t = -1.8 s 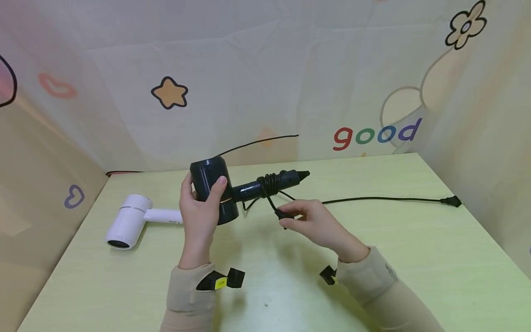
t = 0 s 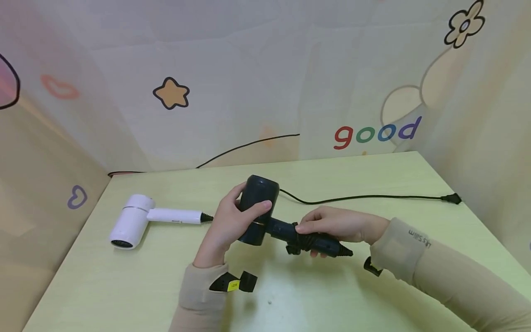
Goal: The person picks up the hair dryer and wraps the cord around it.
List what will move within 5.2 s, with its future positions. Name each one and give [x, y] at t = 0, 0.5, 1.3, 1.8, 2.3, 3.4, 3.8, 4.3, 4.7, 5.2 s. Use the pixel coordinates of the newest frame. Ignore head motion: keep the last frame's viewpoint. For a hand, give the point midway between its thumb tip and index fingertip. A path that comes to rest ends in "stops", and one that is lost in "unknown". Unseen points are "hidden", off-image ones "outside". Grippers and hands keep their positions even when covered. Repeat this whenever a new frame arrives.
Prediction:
black hair dryer: [274, 227] [302, 232] [334, 224] [354, 208] [386, 185] [411, 150] [397, 162] [394, 165] stops
left hand: [266, 190] [296, 192] [330, 185] [329, 170] [272, 183] [225, 202] [226, 202] [228, 202] [231, 204] [225, 198]
right hand: [298, 231] [317, 238] [344, 234] [359, 218] [386, 189] [412, 167] [401, 171] [400, 174] [387, 173] [347, 176]

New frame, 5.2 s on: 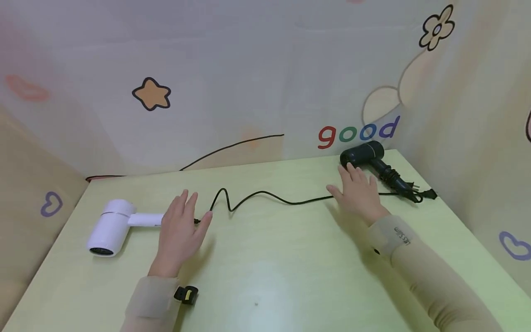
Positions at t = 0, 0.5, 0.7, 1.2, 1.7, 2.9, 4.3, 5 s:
white hair dryer: [132, 220] [132, 220] [132, 220] [132, 220] [132, 220] [160, 209] [226, 180] [223, 175]
left hand: [210, 200] [198, 200] [189, 200] [162, 203] [129, 210] [152, 214] [218, 187] [218, 185]
right hand: [331, 175] [284, 181] unknown

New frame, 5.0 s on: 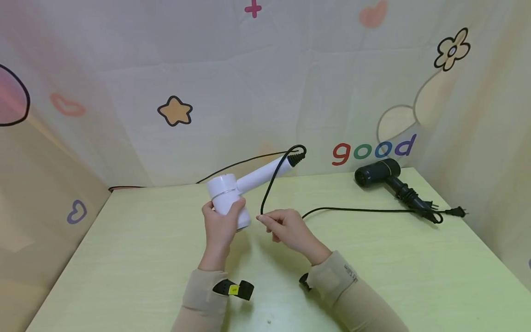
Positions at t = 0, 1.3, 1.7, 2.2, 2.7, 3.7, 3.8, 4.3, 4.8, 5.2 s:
white hair dryer: [239, 187] [253, 223] [254, 229] [252, 229] [240, 214] [226, 192] stops
left hand: [235, 197] [249, 221] [246, 226] [241, 223] [230, 210] [215, 197] stops
right hand: [265, 221] [285, 215] [291, 210] [298, 203] [301, 206] [287, 223] [288, 225] [276, 224] [273, 217] [274, 217]

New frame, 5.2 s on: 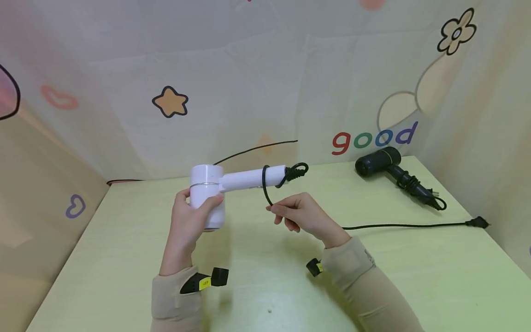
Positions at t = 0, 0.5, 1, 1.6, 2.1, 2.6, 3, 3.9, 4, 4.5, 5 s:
white hair dryer: [225, 183] [228, 184] [235, 191] [234, 209] [228, 202] [235, 194] [232, 188] [216, 173] [215, 173] [212, 174] [209, 173]
left hand: [215, 190] [219, 191] [227, 195] [226, 204] [218, 197] [220, 189] [217, 185] [201, 179] stops
right hand: [273, 209] [278, 210] [283, 213] [282, 208] [281, 209] [283, 207] [280, 199] [297, 185] [293, 189] [276, 209] [272, 204]

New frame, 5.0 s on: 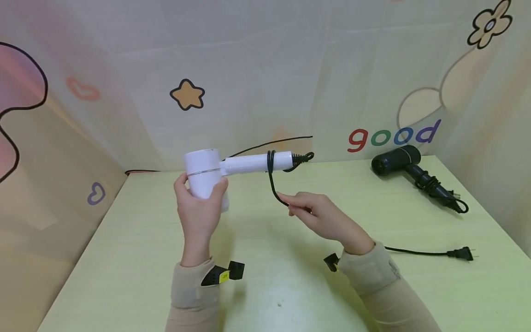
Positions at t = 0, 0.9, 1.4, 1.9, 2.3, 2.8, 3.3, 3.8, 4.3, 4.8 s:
white hair dryer: [224, 167] [231, 175] [240, 196] [248, 202] [248, 193] [236, 172] [224, 169] [218, 167] [205, 165] [227, 171]
left hand: [214, 175] [223, 181] [232, 193] [239, 194] [235, 187] [221, 175] [213, 174] [209, 174] [198, 174] [219, 177]
right hand: [286, 200] [302, 195] [311, 189] [322, 178] [316, 186] [301, 195] [287, 203] [281, 204] [287, 210] [296, 202]

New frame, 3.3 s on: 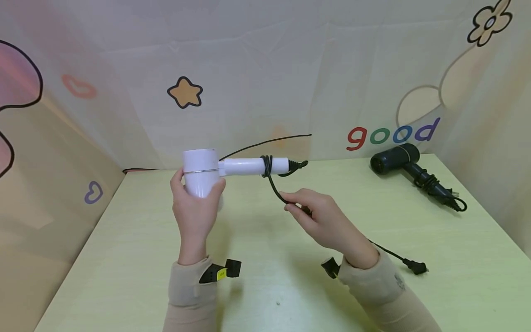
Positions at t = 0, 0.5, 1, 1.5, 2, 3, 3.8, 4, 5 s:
white hair dryer: [222, 168] [216, 166] [203, 164] [225, 170] [247, 189] [253, 196] [246, 177] [242, 175] [227, 169]
left hand: [211, 173] [207, 173] [196, 173] [217, 176] [236, 185] [242, 188] [231, 176] [228, 176] [217, 176]
right hand: [285, 202] [279, 203] [286, 209] [295, 200] [314, 180] [320, 178] [302, 196] [296, 201] [283, 209]

